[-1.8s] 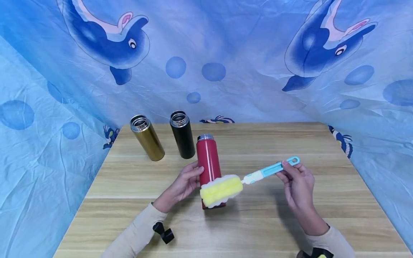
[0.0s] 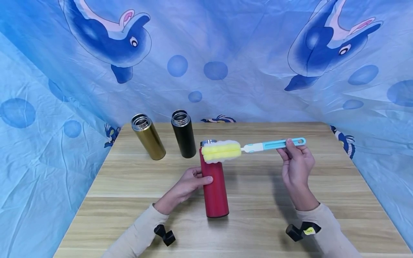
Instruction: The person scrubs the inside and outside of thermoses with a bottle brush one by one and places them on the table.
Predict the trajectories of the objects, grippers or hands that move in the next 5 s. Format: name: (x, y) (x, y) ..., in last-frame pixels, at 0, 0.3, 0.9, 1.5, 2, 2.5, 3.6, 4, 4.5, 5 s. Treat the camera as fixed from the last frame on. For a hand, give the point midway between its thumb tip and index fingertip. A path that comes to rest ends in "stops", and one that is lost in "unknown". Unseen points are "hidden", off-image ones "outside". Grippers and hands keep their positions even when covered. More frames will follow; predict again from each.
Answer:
red thermos: (214, 179) (214, 179) (214, 178) (214, 179) (213, 177) (212, 173) (210, 166) (211, 167) (210, 169) (211, 172)
yellow sponge bottle brush with blue handle: (253, 148) (253, 145) (252, 145) (252, 145) (253, 147) (255, 153) (256, 174) (257, 172) (257, 164) (257, 155)
left hand: (210, 175) (211, 176) (211, 175) (208, 178) (206, 176) (205, 172) (202, 165) (202, 166) (202, 167) (203, 170)
right hand: (287, 140) (288, 139) (288, 140) (288, 141) (289, 143) (290, 148) (291, 162) (293, 160) (293, 155) (292, 148)

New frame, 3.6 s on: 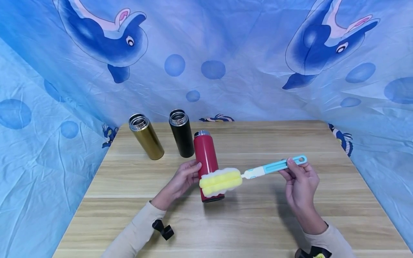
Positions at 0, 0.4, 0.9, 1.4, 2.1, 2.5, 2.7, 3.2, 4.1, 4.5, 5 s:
red thermos: (208, 166) (209, 166) (209, 168) (209, 172) (210, 175) (212, 177) (212, 178) (212, 175) (209, 173) (210, 168) (208, 159)
yellow sponge bottle brush with blue handle: (254, 173) (255, 170) (255, 163) (255, 154) (252, 148) (253, 143) (253, 141) (251, 144) (254, 156) (256, 161) (257, 170)
left hand: (201, 164) (201, 165) (200, 166) (201, 169) (203, 171) (207, 173) (208, 174) (208, 171) (202, 169) (203, 165) (201, 157)
right hand: (289, 161) (291, 159) (291, 154) (290, 147) (288, 141) (290, 138) (290, 138) (287, 141) (289, 149) (292, 153) (294, 159)

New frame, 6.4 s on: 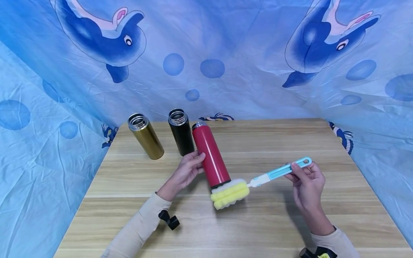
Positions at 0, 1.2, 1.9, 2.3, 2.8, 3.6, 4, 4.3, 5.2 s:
red thermos: (210, 155) (197, 165) (153, 157) (132, 155) (121, 146) (118, 136) stops
yellow sponge bottle brush with blue handle: (261, 179) (262, 172) (275, 154) (280, 152) (286, 149) (288, 149) (287, 150) (288, 151) (283, 149)
left hand: (203, 153) (190, 163) (147, 159) (128, 159) (114, 149) (111, 137) (111, 138) (101, 142) (136, 143)
right hand: (295, 165) (297, 159) (309, 147) (315, 145) (321, 143) (323, 143) (322, 143) (323, 144) (317, 143)

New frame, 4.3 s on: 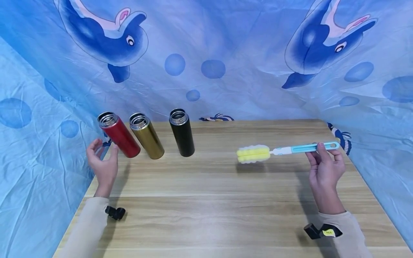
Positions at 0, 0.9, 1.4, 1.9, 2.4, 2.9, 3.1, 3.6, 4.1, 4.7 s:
gold thermos: (147, 137) (147, 137) (147, 136) (148, 138) (158, 145) (167, 151) (173, 154) (185, 157) (191, 157) (198, 153)
yellow sponge bottle brush with blue handle: (287, 150) (283, 149) (282, 147) (280, 145) (280, 141) (278, 134) (274, 131) (266, 128) (265, 129) (267, 132)
left hand: (102, 142) (137, 142) (142, 138) (142, 140) (148, 148) (157, 156) (162, 160) (176, 164) (182, 163) (186, 160)
right hand: (322, 144) (316, 142) (314, 140) (313, 138) (315, 134) (314, 126) (313, 121) (308, 113) (305, 114) (305, 118)

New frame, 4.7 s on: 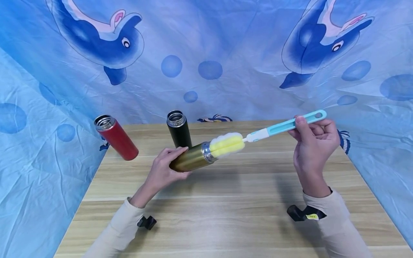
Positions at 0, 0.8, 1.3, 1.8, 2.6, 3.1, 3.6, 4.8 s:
gold thermos: (193, 158) (196, 157) (198, 155) (201, 155) (206, 157) (206, 155) (203, 155) (201, 156)
yellow sponge bottle brush with blue handle: (265, 133) (259, 137) (254, 138) (248, 141) (237, 147) (236, 146) (231, 146) (236, 145)
left hand: (185, 162) (187, 160) (189, 159) (191, 159) (195, 161) (195, 160) (193, 159) (191, 160)
right hand: (303, 118) (292, 125) (287, 127) (277, 130) (258, 140) (255, 138) (244, 141) (260, 137)

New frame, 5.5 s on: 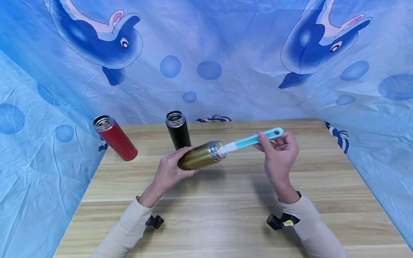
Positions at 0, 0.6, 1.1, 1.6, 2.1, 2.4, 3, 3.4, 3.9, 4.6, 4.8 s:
gold thermos: (201, 156) (203, 157) (201, 158) (200, 158) (200, 158) (200, 158) (196, 161) (196, 160) (194, 161) stops
yellow sponge bottle brush with blue handle: (237, 145) (229, 147) (228, 148) (232, 147) (237, 146) (241, 145) (247, 145) (250, 145) (253, 145) (257, 143) (259, 143)
right hand: (262, 136) (242, 141) (239, 143) (255, 138) (263, 135) (269, 134) (277, 133) (282, 134) (287, 136) (290, 132) (293, 132)

